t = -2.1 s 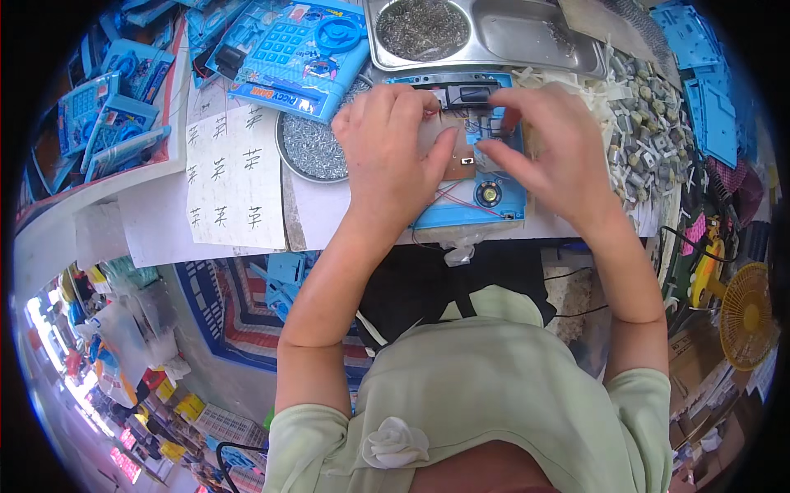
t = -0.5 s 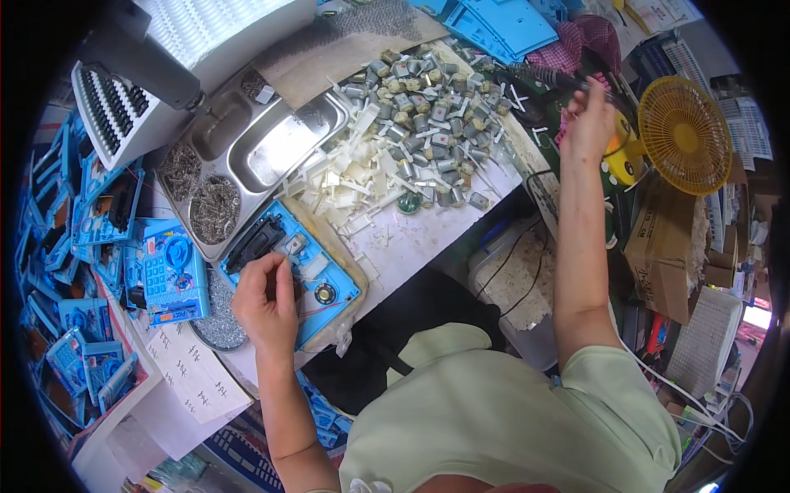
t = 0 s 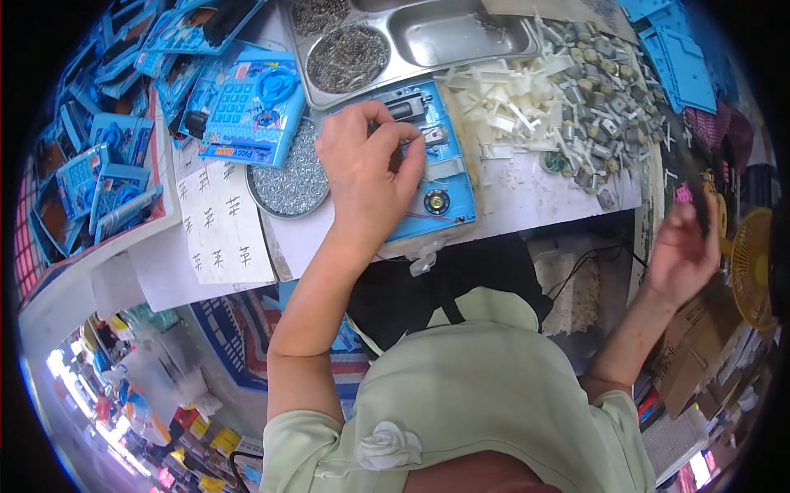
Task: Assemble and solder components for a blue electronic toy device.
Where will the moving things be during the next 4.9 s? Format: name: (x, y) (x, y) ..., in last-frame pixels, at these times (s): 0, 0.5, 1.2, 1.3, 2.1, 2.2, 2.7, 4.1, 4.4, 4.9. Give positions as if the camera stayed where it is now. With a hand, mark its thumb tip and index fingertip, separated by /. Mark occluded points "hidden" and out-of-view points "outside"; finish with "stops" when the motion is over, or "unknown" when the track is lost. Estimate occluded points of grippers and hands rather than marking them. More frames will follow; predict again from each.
black soldering iron: (695, 191) (545, 186) (537, 188) (536, 188) (534, 206) (537, 202) (539, 199) (538, 195) (535, 190) (527, 188)
left hand: (418, 145)/(413, 139) (424, 153)/(422, 145) (425, 152)/(423, 146) (425, 152)/(423, 146) (426, 151)/(422, 145) (426, 151)/(422, 145) (424, 151)/(419, 142) (411, 135)/(415, 125) (417, 146)/(424, 129) (419, 145)/(430, 131)
right hand: (716, 223)/(705, 193) (541, 198)/(558, 176) (528, 203)/(546, 178) (527, 203)/(545, 179) (521, 216)/(539, 198) (526, 213)/(545, 195) (529, 210)/(548, 194) (525, 205)/(543, 188) (522, 199)/(540, 182) (514, 196)/(531, 178)

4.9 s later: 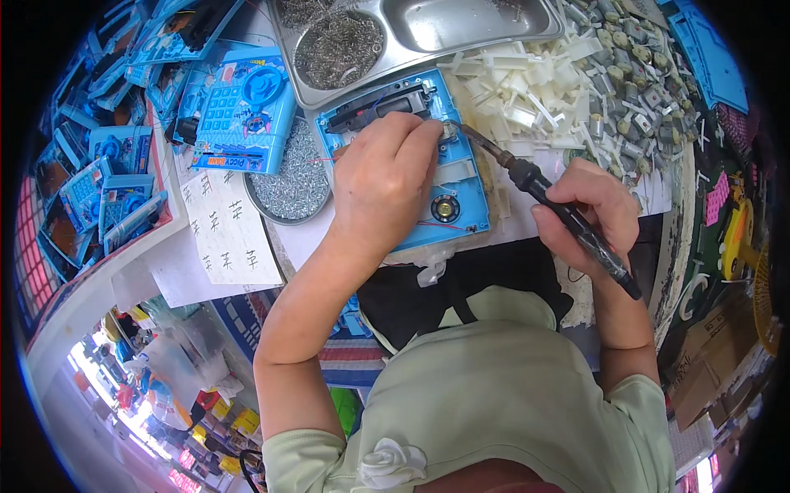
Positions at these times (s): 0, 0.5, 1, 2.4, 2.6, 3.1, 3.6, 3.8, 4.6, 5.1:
black soldering iron: (548, 198) (540, 201) (548, 202) (552, 201) (553, 201) (566, 185) (537, 141) (451, 106) (413, 79) (502, 113)
thin red wire: hidden hidden hidden (316, 160) (326, 156) (352, 145) (377, 131) (391, 134) (375, 119) (392, 132)
left hand: (426, 142)/(438, 127) (426, 142)/(438, 127) (426, 143)/(441, 128) (428, 144)/(439, 127) (427, 144)/(438, 126) (340, 163)/(336, 138) (378, 143)/(372, 141) (386, 140)/(381, 139) (388, 130)/(383, 123) (389, 141)/(385, 138)
right hand: (532, 206)/(552, 187) (526, 206)/(544, 189) (532, 209)/(551, 195) (538, 208)/(557, 194) (540, 208)/(558, 194) (554, 196)/(577, 179) (516, 169)/(531, 127) (435, 141)/(429, 93) (400, 116)/(385, 72) (477, 148)/(489, 102)

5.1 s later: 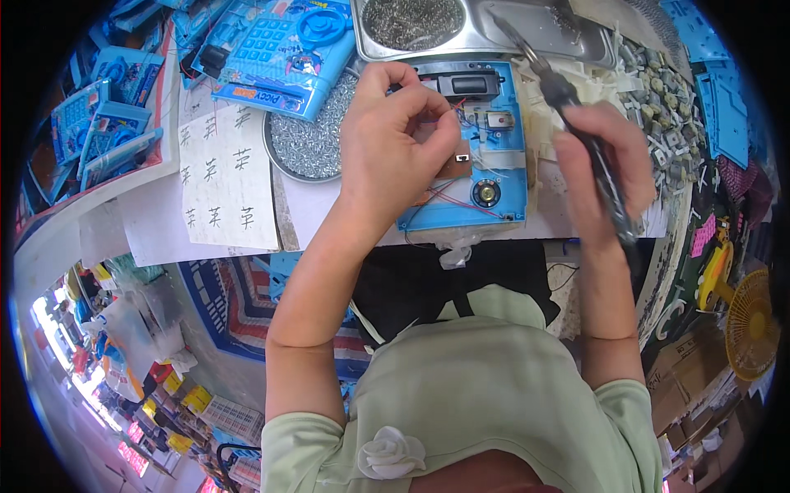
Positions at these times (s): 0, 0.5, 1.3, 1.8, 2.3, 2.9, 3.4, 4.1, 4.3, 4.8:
black soldering iron: (574, 117) (559, 187) (548, 182) (551, 186) (551, 186) (545, 178) (547, 179) (571, 195) stops
right hand: (541, 141)/(568, 105) (543, 196)/(556, 170) (531, 188)/(539, 169) (536, 193)/(539, 174) (539, 193)/(542, 176) (532, 184)/(533, 164) (535, 186)/(539, 165) (555, 201)/(567, 179) (555, 201)/(567, 179) (563, 202)/(577, 178)

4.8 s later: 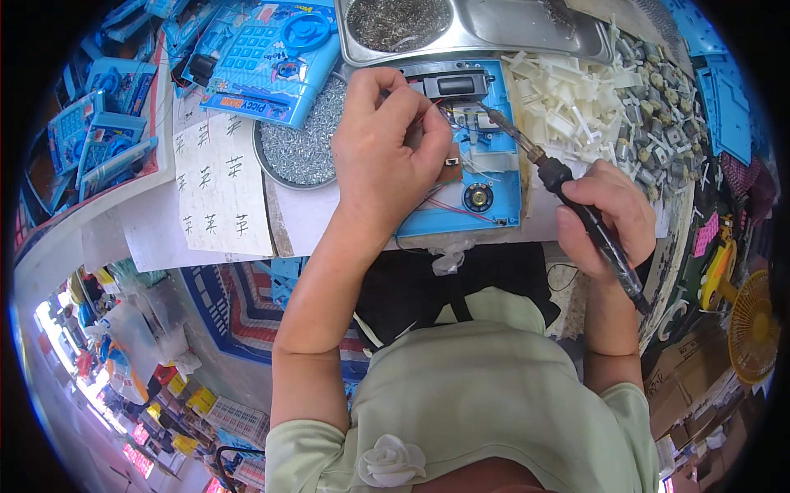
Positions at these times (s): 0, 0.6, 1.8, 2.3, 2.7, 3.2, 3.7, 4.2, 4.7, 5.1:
black soldering iron: (571, 198) (622, 211) (528, 143) (597, 213) (581, 206) (576, 206) (608, 214) (584, 213) (580, 218) (692, 253)
thin red wire: (439, 106) hidden (410, 107) (410, 107) (410, 107) (410, 107) (410, 107) (410, 107) (410, 107) hidden
left hand: (433, 113)/(427, 113) (455, 139)/(462, 125) (467, 162)/(468, 152) (456, 177)/(464, 173) stops
right hand: (557, 206)/(571, 180) (604, 218)/(626, 195) (513, 165)/(521, 135) (605, 221)/(603, 199) (586, 216)/(582, 195) (577, 217)/(577, 198) (615, 227)/(615, 203) (586, 226)/(586, 202) (575, 230)/(579, 208) (702, 271)/(699, 244)

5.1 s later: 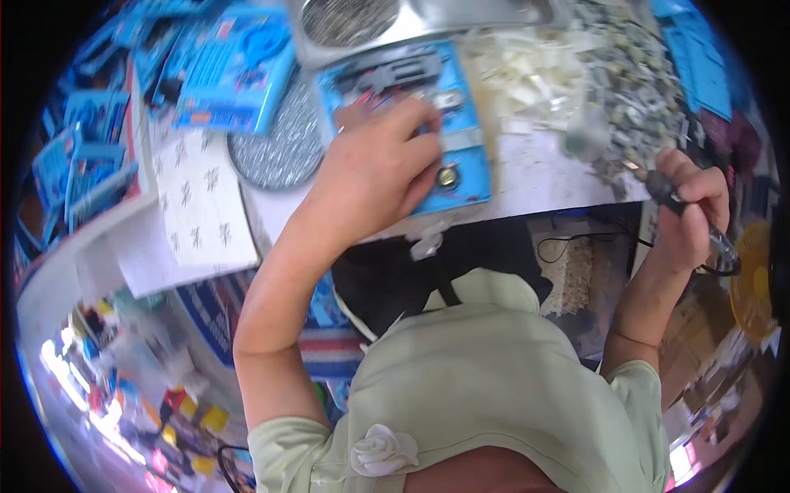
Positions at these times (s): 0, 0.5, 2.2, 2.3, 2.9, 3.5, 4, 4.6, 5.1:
black soldering iron: (673, 200) (750, 234) hidden hidden (728, 191) hidden hidden hidden hidden
blue plastic back cover: (700, 70) (700, 70) (700, 70) (700, 70) (700, 70) (717, 69) (487, 93) (279, 108) (420, 126)
left hand: (421, 167)/(423, 160) (408, 168)/(421, 155) (429, 131)/(429, 106) (430, 131)/(430, 106) (417, 108)/(423, 94) (433, 89)/(438, 64) (390, 125)/(386, 59) (236, 140)/(235, 97) (391, 142)/(331, 79)
right hand: (690, 220)/(682, 193) (750, 226)/(749, 222) (447, 106)/(458, 101) (455, 98)/(467, 94) outside unknown

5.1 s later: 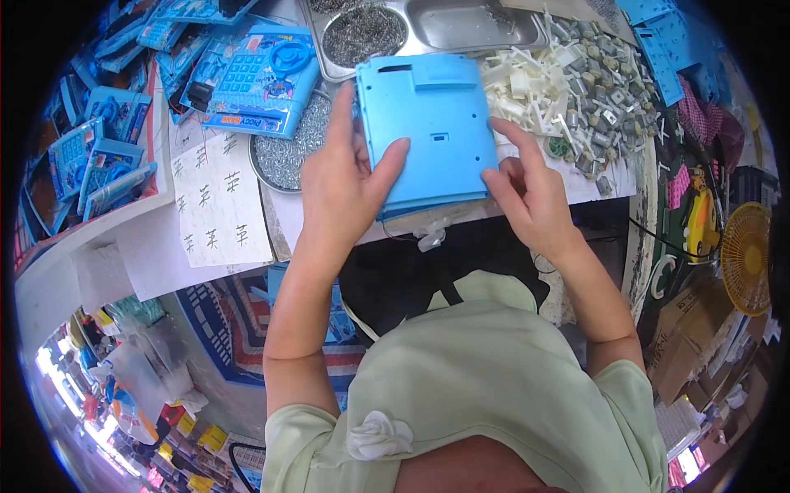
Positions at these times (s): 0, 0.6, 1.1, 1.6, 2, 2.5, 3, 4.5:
blue plastic back cover: (427, 131) (410, 141) (410, 142) (404, 142) stops
left hand: (402, 145)/(352, 90) (384, 169)/(343, 132) (393, 208)/(356, 147) (301, 166)/(290, 161) (300, 159)/(294, 157) (287, 153)/(283, 163) (350, 108)/(340, 119) (359, 103)/(344, 112)
right hand: (484, 174)/(493, 121) (468, 167)/(447, 116) (472, 167)/(443, 121) (410, 117)/(417, 105) (328, 137)/(335, 129) (309, 144)/(310, 139) (441, 49)/(446, 43) (364, 59)/(364, 50)

